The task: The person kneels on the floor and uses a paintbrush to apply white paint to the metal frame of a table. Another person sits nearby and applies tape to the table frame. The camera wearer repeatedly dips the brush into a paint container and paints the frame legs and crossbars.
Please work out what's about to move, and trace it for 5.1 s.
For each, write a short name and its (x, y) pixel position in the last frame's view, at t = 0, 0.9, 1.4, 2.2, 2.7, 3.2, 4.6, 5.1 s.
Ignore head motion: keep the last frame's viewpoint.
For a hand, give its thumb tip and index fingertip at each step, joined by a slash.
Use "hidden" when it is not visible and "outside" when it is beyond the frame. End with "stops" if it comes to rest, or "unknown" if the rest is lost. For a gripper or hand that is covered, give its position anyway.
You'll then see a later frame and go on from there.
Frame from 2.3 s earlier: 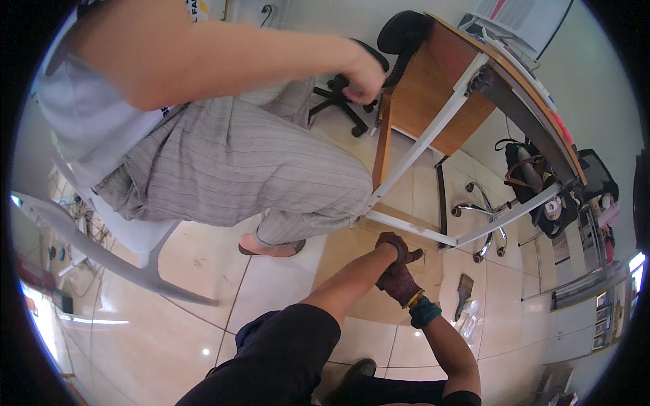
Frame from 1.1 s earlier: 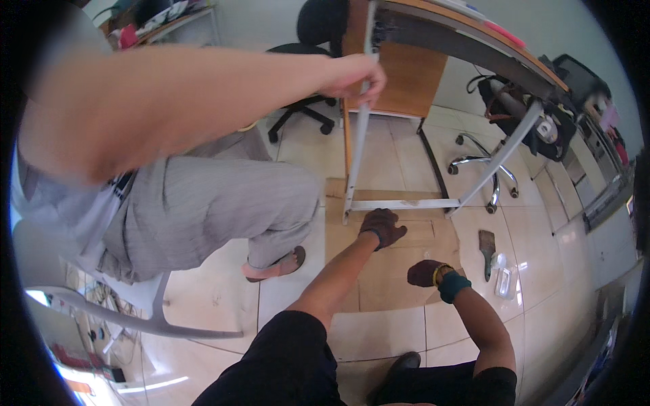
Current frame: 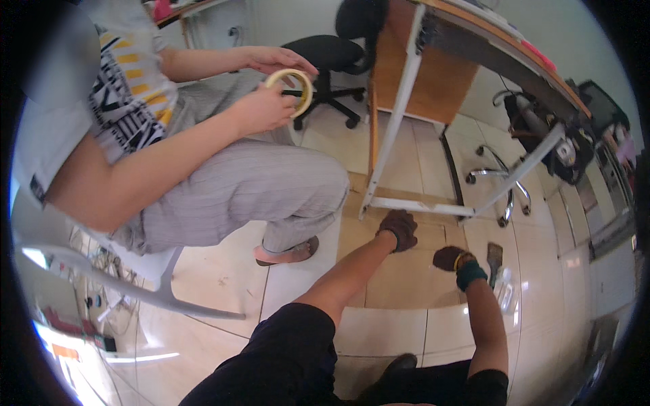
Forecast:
clear plastic paint tray: (505, 300) (505, 300) (505, 300) (493, 292) (439, 274) (378, 260) (375, 264) (374, 265)
left hand: (415, 240)/(408, 229) (385, 297)/(385, 282) (411, 328)/(410, 320) (457, 298)/(449, 292) (438, 286)/(428, 295) (373, 270)/(370, 280) (372, 274)/(366, 285) (370, 274)/(366, 284)
right hand: (438, 264)/(441, 264) (491, 318)/(488, 320) (503, 314)/(501, 320) (498, 315)/(498, 312) (457, 296)/(456, 290) (496, 284)/(505, 287) (498, 286)/(509, 285) (502, 280)/(502, 281)

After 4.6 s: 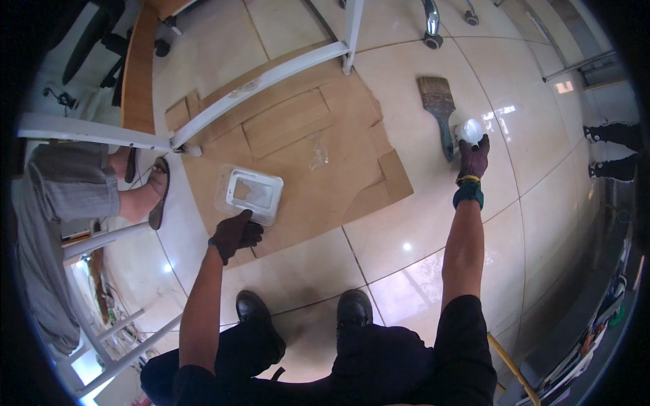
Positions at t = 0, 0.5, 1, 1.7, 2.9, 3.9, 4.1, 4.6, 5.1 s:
clear plastic paint tray: (250, 194) (249, 195) (252, 189) (233, 168) (245, 179) (236, 214) stops
small white paint cup: (468, 130) (463, 130) (466, 122) (310, 183) (278, 209) (277, 177) (269, 179) stops
left hand: (248, 211)/(256, 223) (247, 212)/(255, 222) (250, 204)/(257, 210) (222, 179)/(222, 204) (240, 196)/(238, 212) (235, 219)/(237, 236) (232, 222)/(237, 237) (233, 221)/(237, 238) (217, 225)/(217, 245)
right hand: (464, 140)/(483, 134) (467, 131)/(468, 131) (478, 134)/(477, 129) (368, 181)/(353, 174) (314, 202)/(306, 199) (302, 180)/(296, 177) (295, 181)/(287, 179) (292, 182)/(285, 171) (450, 140)/(466, 129)

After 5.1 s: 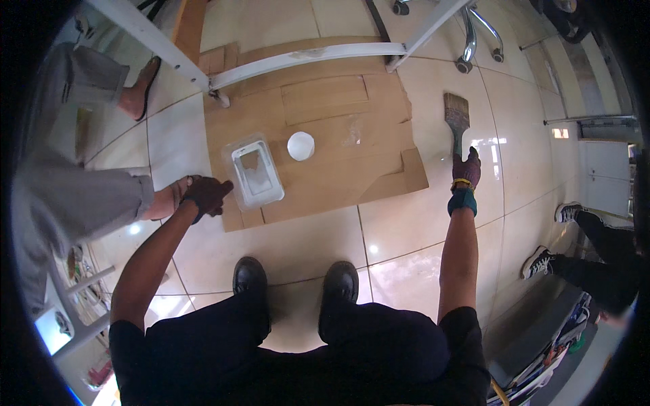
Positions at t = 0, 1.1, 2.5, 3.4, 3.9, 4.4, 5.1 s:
wide green-handled paintbrush: (457, 120) (475, 195) (478, 163) (399, 138) (389, 141) (388, 148) (388, 148)
left hand: (227, 181)/(221, 203) (230, 217)/(228, 216) (240, 229)/(246, 224) (269, 229)/(264, 225) (302, 196)/(315, 216) (358, 212)/(380, 240) (369, 241)/(369, 254)
right hand: (458, 152)/(472, 147) (448, 212)/(456, 212) (464, 180)/(468, 182) (390, 173)/(398, 168) (382, 176)/(396, 157) (372, 239)/(371, 228) (375, 237)/(373, 229)

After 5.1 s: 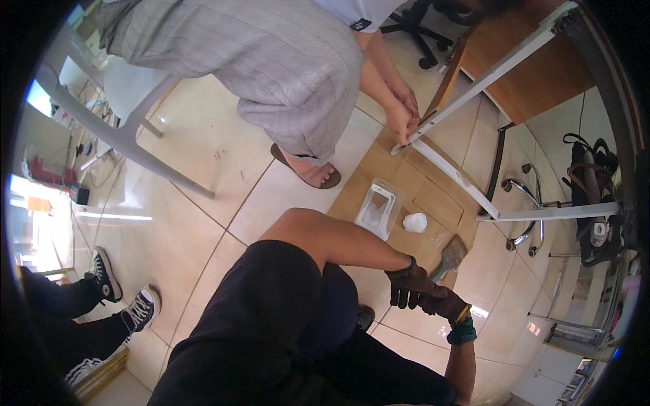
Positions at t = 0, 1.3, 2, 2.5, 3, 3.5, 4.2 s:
left hand: (449, 294)/(420, 307) (457, 254)/(435, 269) (477, 249)/(449, 262) (451, 262)/(427, 268) (380, 231)/(381, 236) (361, 209)/(354, 206) (357, 222)/(353, 220)
right hand: (425, 301)/(421, 297) (444, 291)/(446, 287) (486, 259)/(487, 263) (478, 276)/(475, 284) (459, 241)/(458, 238) (430, 236)/(434, 229) (407, 230)/(409, 225)

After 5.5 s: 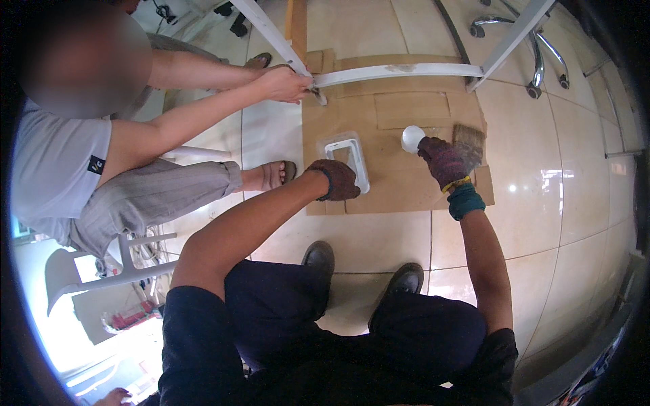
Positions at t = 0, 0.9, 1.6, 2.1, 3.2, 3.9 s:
small white paint cup: (412, 139) (420, 138) (417, 139) (419, 144) (415, 150) (410, 165)
left hand: (355, 190)/(337, 188) (357, 186)/(341, 183) (358, 188)/(341, 184) (358, 189)/(341, 186) (358, 187)/(341, 184) (348, 170)/(336, 168)
right hand: (422, 153)/(422, 145) (431, 151)/(431, 143) (428, 151)/(428, 145) (429, 157)/(429, 150) (428, 162)/(427, 156) (424, 175)/(424, 168)

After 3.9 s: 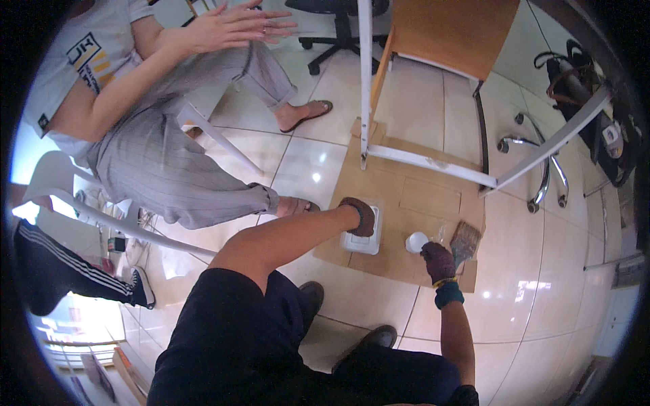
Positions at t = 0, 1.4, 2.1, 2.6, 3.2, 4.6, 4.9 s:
clear plastic paint tray: (364, 229) (364, 229) (364, 229) (364, 229) (364, 229) (365, 218) (379, 206)
small white paint cup: (416, 243) (413, 242) (415, 241) (419, 239) (420, 235) (409, 239) (403, 238)
left hand: (368, 230)/(356, 226) (373, 213)/(362, 207) (374, 222)/(363, 216) (371, 220)/(363, 217) (378, 211)/(364, 205) (348, 224)/(343, 218) (359, 207)/(355, 208)
right hand: (423, 255)/(424, 250) (465, 233)/(468, 225) (421, 255)/(423, 249) (426, 252)/(427, 248) (426, 247)/(429, 243) (423, 251)/(421, 247) (421, 250)/(418, 245)

